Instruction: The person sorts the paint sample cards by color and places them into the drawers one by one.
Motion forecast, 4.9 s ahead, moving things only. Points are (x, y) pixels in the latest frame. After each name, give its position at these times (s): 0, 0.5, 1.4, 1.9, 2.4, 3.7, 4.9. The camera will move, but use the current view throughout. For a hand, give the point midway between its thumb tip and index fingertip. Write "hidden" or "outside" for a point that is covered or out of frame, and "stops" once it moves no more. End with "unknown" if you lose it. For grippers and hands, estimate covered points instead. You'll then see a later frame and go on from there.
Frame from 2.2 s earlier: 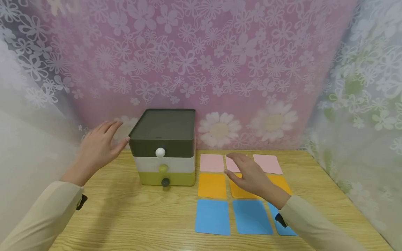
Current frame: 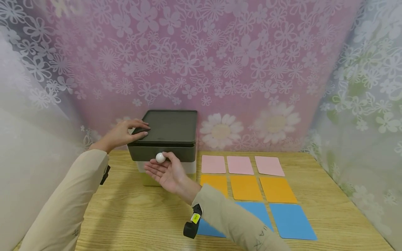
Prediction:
dark green drawer with white knob: (161, 153) (157, 167) stops
blue paint sample card: (209, 229) (209, 229) (209, 229) (209, 229) (213, 219) (214, 217) (171, 154)
right hand: (162, 156) (156, 173) (192, 189) (220, 200) (222, 214) (226, 209) (191, 153)

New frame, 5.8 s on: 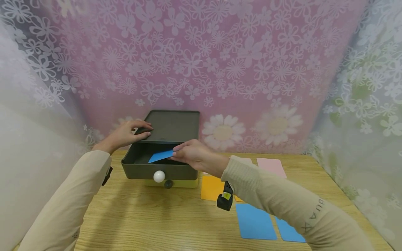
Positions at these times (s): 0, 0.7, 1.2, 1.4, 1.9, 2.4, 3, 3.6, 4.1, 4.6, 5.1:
blue paint sample card: (256, 222) (256, 222) (256, 222) (256, 222) (256, 222) (256, 222) (256, 222) (258, 224) (258, 221) (239, 177) (198, 156)
right hand: (178, 152) (177, 154) (184, 147) (197, 145) (235, 173) (254, 202) (257, 214) (261, 214) (265, 211) (255, 174) (219, 155)

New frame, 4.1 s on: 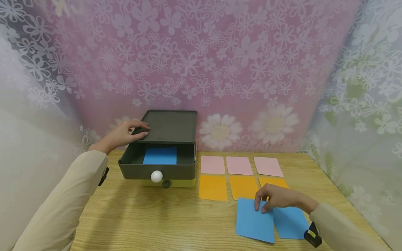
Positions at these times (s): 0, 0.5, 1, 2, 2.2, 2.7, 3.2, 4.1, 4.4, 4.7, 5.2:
blue paint sample card: (255, 220) (236, 176) (195, 155) (157, 153) (156, 156) (160, 155) stops
right hand: (262, 209) (252, 173) (217, 154) (173, 150) (171, 152) (170, 155) (175, 151) (248, 176) (273, 193) (288, 201) (292, 209)

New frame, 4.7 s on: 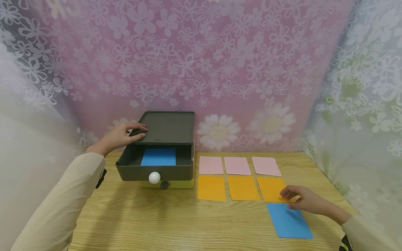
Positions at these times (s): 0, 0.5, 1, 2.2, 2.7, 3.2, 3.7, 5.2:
blue paint sample card: (290, 221) (289, 221) (289, 220) (276, 203) (238, 170) (194, 154) (165, 154) (156, 156)
right hand: (286, 200) (289, 208) (290, 209) (287, 195) (254, 171) (213, 157) (181, 155) (167, 156)

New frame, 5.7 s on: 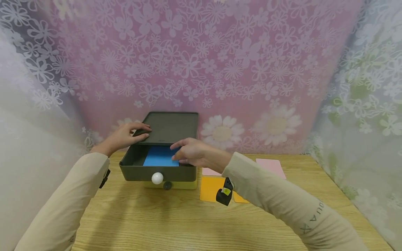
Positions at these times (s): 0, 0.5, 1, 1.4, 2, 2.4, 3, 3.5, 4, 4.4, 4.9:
dark green drawer with white knob: (158, 170) (158, 170) (158, 170) (158, 169) (162, 154) (165, 150) stops
white drawer with yellow-green knob: hidden hidden hidden hidden (166, 169) (166, 169) (167, 167) (165, 174) (162, 184) (161, 186) (161, 187)
right hand: (176, 153) (171, 160) (161, 179) (158, 177) (163, 160) (166, 156) (167, 174) (166, 179) (163, 194) (160, 198) (184, 207)

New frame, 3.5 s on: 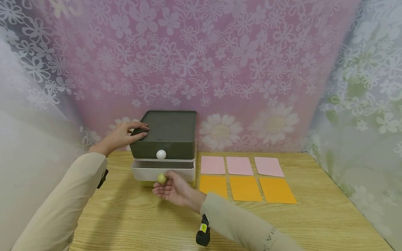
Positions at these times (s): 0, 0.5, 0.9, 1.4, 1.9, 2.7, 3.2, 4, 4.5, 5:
white drawer with yellow-green knob: (163, 173) (160, 183) (159, 186) stops
orange paint sample card: (214, 185) (214, 185) (214, 185) (214, 185) (214, 185) (212, 187) (215, 188) (215, 177) (207, 170) hidden
right hand: (164, 179) (161, 193) (158, 197) (182, 206) (220, 179) (219, 185) (224, 187) (233, 175) (225, 172) (201, 175)

